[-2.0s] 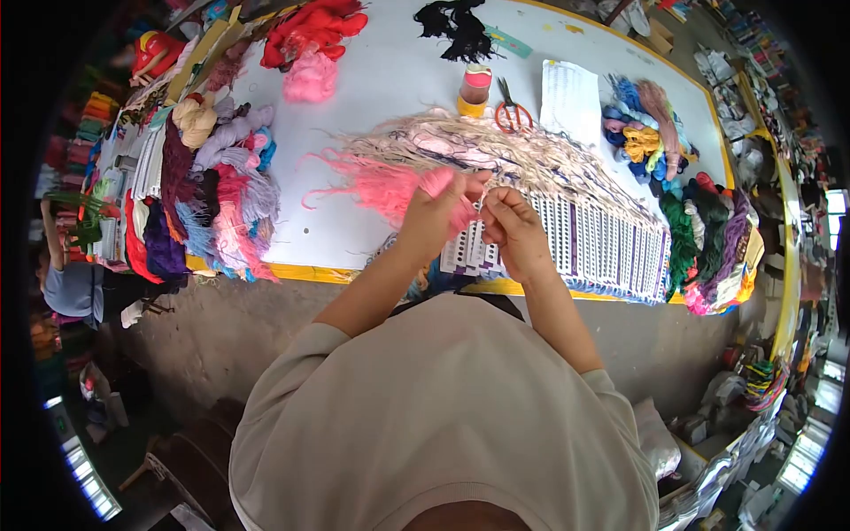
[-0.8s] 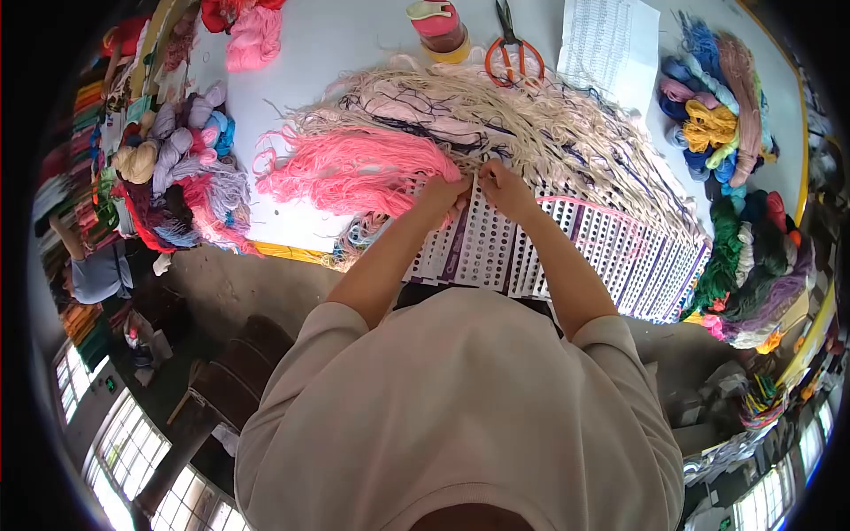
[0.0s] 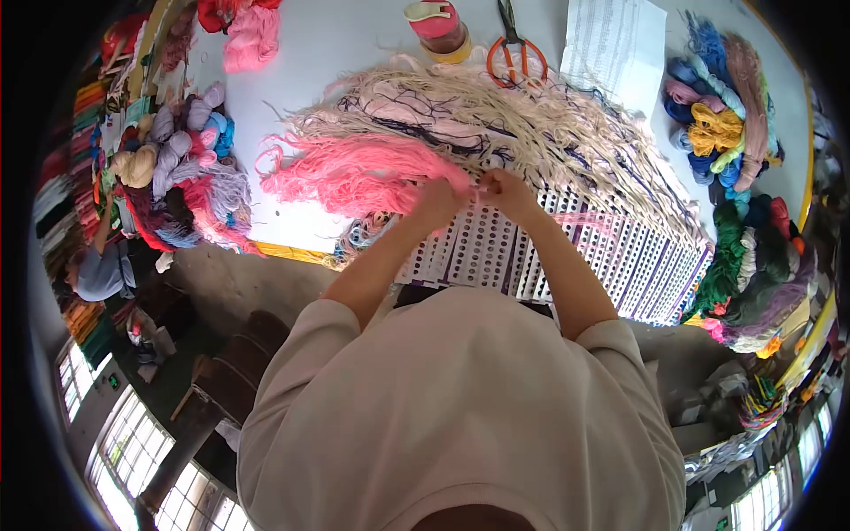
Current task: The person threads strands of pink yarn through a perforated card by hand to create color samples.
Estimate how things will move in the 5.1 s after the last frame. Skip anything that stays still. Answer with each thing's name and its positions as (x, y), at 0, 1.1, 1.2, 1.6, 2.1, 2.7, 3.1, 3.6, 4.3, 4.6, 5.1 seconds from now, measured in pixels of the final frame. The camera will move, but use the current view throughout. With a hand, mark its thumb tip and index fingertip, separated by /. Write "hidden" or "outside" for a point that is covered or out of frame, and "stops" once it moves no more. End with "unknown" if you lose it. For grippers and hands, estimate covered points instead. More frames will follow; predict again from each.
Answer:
bundle of pink yarn: (369, 175) (241, 309) (242, 339) (274, 378) (281, 366) (291, 365) (305, 340) (289, 206) (375, 174) (375, 174) (354, 175)
pink yarn strand: (579, 219) (340, 310) (340, 310) hidden hidden hidden hidden hidden hidden hidden hidden
pink yarn strand: hidden hidden hidden hidden hidden (386, 376) (417, 347) (690, 320) (600, 216) (590, 222) (456, 181)
left hand: (469, 193)/(469, 197) (218, 308)/(237, 279) (249, 344)/(268, 328) (278, 385)/(311, 366) (328, 387)/(364, 373) (352, 381)/(383, 377) (336, 334)/(372, 328) (310, 194)/(320, 178) (489, 190)/(487, 198) (468, 180)/(475, 182) (392, 155)/(396, 161)
right hand: (479, 196)/(483, 185) outside outside outside (368, 385)/(368, 379) (405, 376)/(401, 366) (454, 350)/(448, 344) (693, 276)/(691, 272) (499, 187)/(503, 187) (497, 191)/(502, 190) (492, 201)/(500, 192)

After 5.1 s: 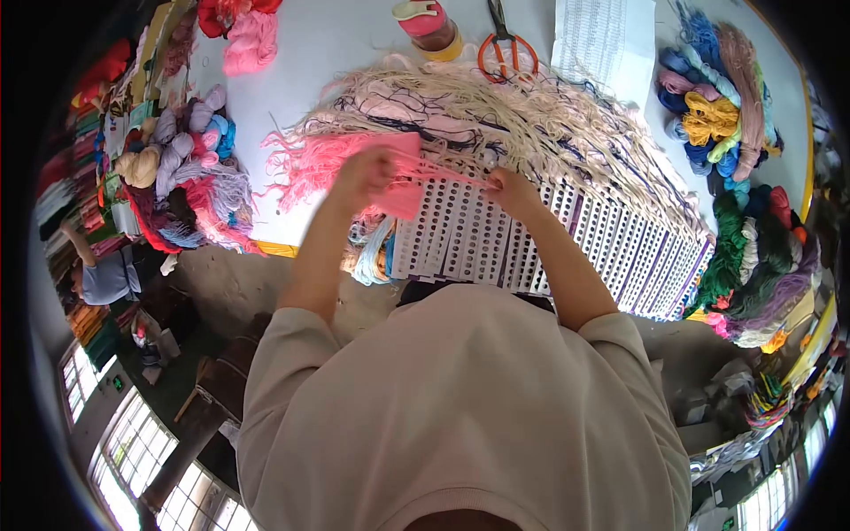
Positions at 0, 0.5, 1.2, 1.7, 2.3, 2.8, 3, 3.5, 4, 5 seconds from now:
bundle of pink yarn: (348, 170) (303, 208) (286, 315) (291, 333) (331, 305) (333, 186) (327, 195) (376, 174) (382, 170) (329, 209)
pink yarn strand: (449, 175) (428, 187) hidden hidden hidden hidden hidden hidden hidden hidden
pink yarn strand: hidden hidden (364, 320) (374, 349) (435, 310) (702, 307) (649, 265) (603, 220) (598, 213) (458, 189)
left hand: (385, 150)/(389, 156) (344, 190)/(382, 180) (324, 313)/(370, 305) (350, 347)/(371, 341) (410, 308)/(437, 290) (242, 203)/(242, 198) (369, 187)/(380, 172) (493, 185)/(490, 191) (473, 175)/(481, 178) (392, 190)/(420, 178)
right hand: (486, 195)/(494, 186) (448, 200)/(458, 184) (375, 327)/(373, 319) (387, 357)/(386, 351) (438, 320)/(440, 314) (724, 303)/(719, 304) (693, 250)/(690, 243) (507, 183)/(510, 180) (503, 185)/(508, 185) (477, 191)/(489, 173)

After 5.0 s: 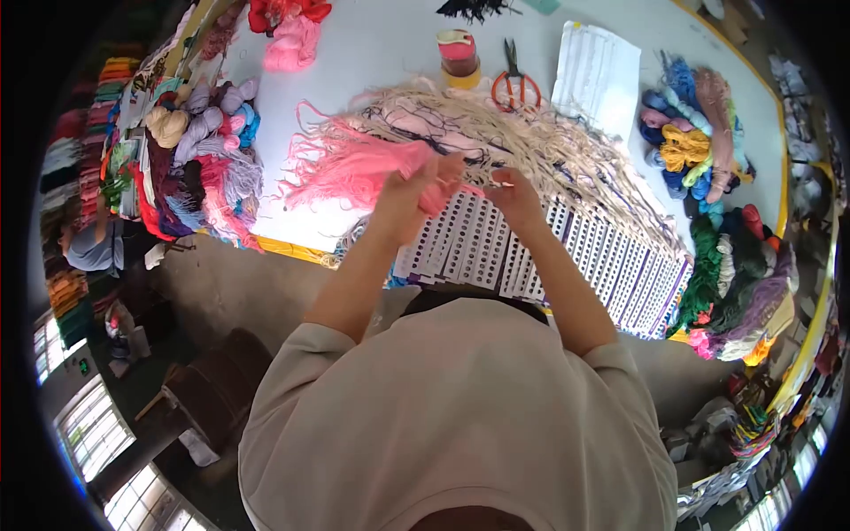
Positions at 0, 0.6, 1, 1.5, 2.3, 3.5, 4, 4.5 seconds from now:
bundle of pink yarn: (369, 170) (349, 236) (350, 252) (374, 236) (372, 174) (407, 173) (380, 162) (384, 201)
pink yarn strand: hidden (459, 227) (465, 246) (493, 233) (614, 262) (587, 228) (471, 179) hidden
left hand: (429, 160)/(450, 159) (427, 213)/(461, 209) (449, 241)/(484, 231) (474, 223)/(501, 224) (442, 191)/(451, 182) (505, 209)/(498, 212) (371, 129)/(381, 136) (466, 200)/(499, 196)
right hand: (487, 190)/(497, 178) (471, 241)/(468, 239) (461, 258)/(461, 252) (501, 247)/(498, 240) (639, 246)/(635, 242) (516, 203)/(520, 201) (509, 209)/(520, 206) (479, 226)/(479, 217)

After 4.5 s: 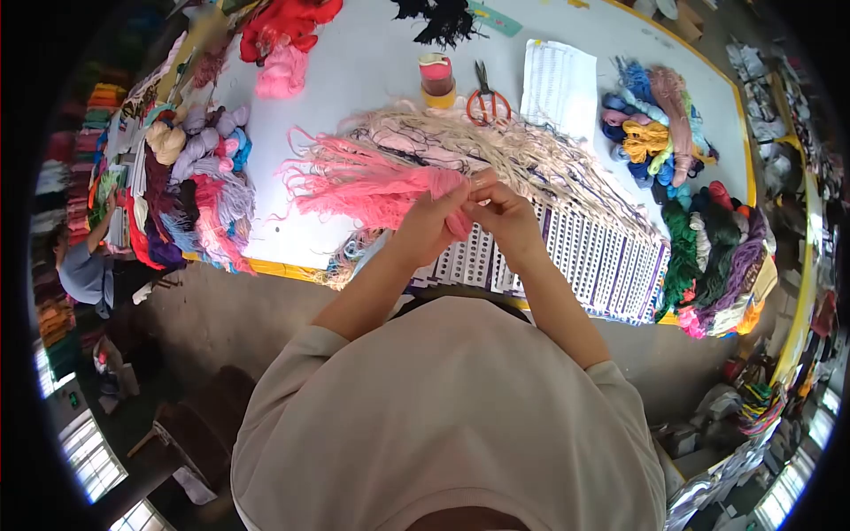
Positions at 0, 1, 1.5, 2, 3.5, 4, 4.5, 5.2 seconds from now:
bundle of pink yarn: (385, 190) (365, 237) (371, 236) (382, 217) (394, 182) (407, 180) (413, 172) (402, 171)
pink yarn strand: hidden (466, 241) (481, 236) (488, 220) (598, 238) (583, 220) (575, 220) (487, 198)
left hand: (458, 182)/(483, 182) (452, 231)/(469, 232) (463, 234)/(477, 233) (474, 212)/(483, 212) (493, 209)/(490, 215) (505, 208)/(503, 214) (493, 195)/(497, 195) (466, 182)/(466, 187)
right hand: (469, 207)/(468, 199) (472, 249)/(469, 243) (489, 244)/(485, 245) (493, 226)/(488, 223) (538, 212)/(536, 211) (512, 205)/(513, 207) (507, 208)/(509, 210) (502, 215)/(508, 208)

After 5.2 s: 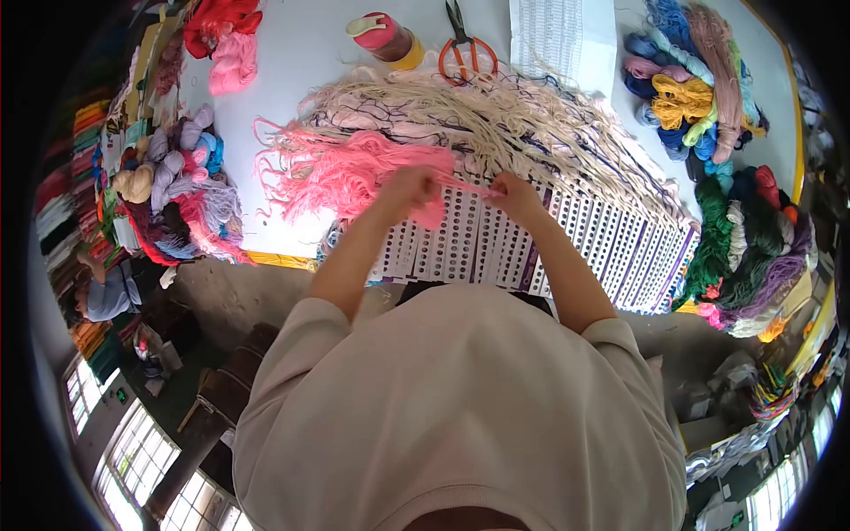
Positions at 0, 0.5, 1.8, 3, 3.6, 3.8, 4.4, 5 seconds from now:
bundle of pink yarn: (352, 175) (309, 196) (310, 316) (380, 180) (390, 175) (386, 176) (340, 195) (326, 305)
pink yarn strand: (465, 186) (441, 187) hidden hidden hidden hidden hidden hidden
pink yarn strand: hidden hidden (407, 317) (607, 222) (594, 223) (491, 191) (465, 188) hidden
left hand: (433, 174)/(435, 180) (369, 178)/(390, 176) (389, 322)/(425, 303) (503, 192)/(502, 196) (515, 202)/(515, 205) (461, 185)/(455, 191) (389, 179)/(406, 179) (420, 293)/(461, 269)
right hand: (487, 201)/(496, 189) (465, 207)/(479, 191) (422, 327)/(418, 327) (512, 190)/(515, 189) (512, 188)/(512, 186) (505, 202)/(512, 193) (489, 200)/(501, 190) (461, 297)/(457, 292)

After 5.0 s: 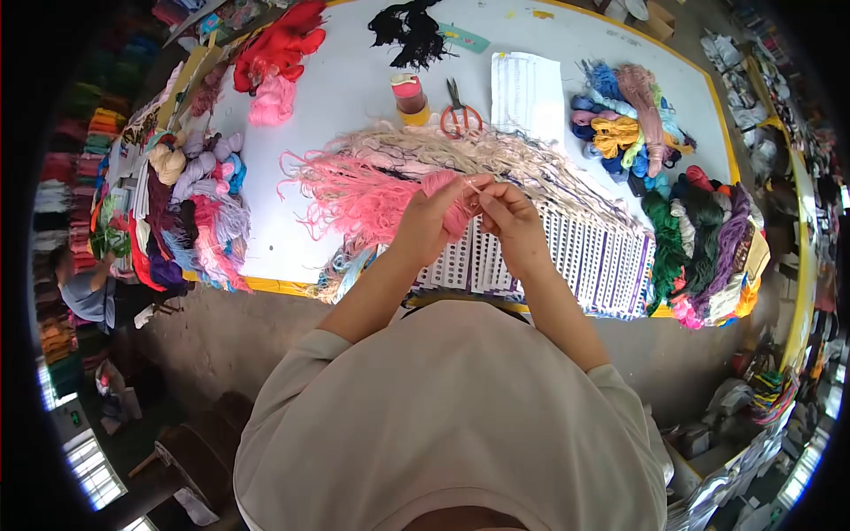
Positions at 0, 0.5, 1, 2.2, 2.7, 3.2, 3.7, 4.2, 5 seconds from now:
bundle of pink yarn: (382, 203) (386, 207) (399, 192) (412, 187) (424, 176) (402, 178) (407, 170) (392, 198) (384, 212)
pink yarn strand: (474, 187) (483, 195) (498, 182) (575, 220) (565, 219) (469, 199) (486, 196) hidden hidden
left hand: (462, 179)/(484, 175) (467, 184)/(496, 183) (485, 178)/(501, 177) (497, 206)/(497, 211) (491, 190)/(497, 188) (393, 164)/(398, 164) (453, 154)/(473, 156) (464, 183)/(491, 186) (461, 200)/(490, 198)
right hand: (485, 197)/(481, 197) (485, 204)/(481, 204) (510, 189)/(507, 189) (508, 206)/(509, 207) (503, 213)/(506, 214) (501, 219)/(506, 213) (501, 190)/(503, 185) (489, 208)/(486, 208) (483, 219)/(481, 217)

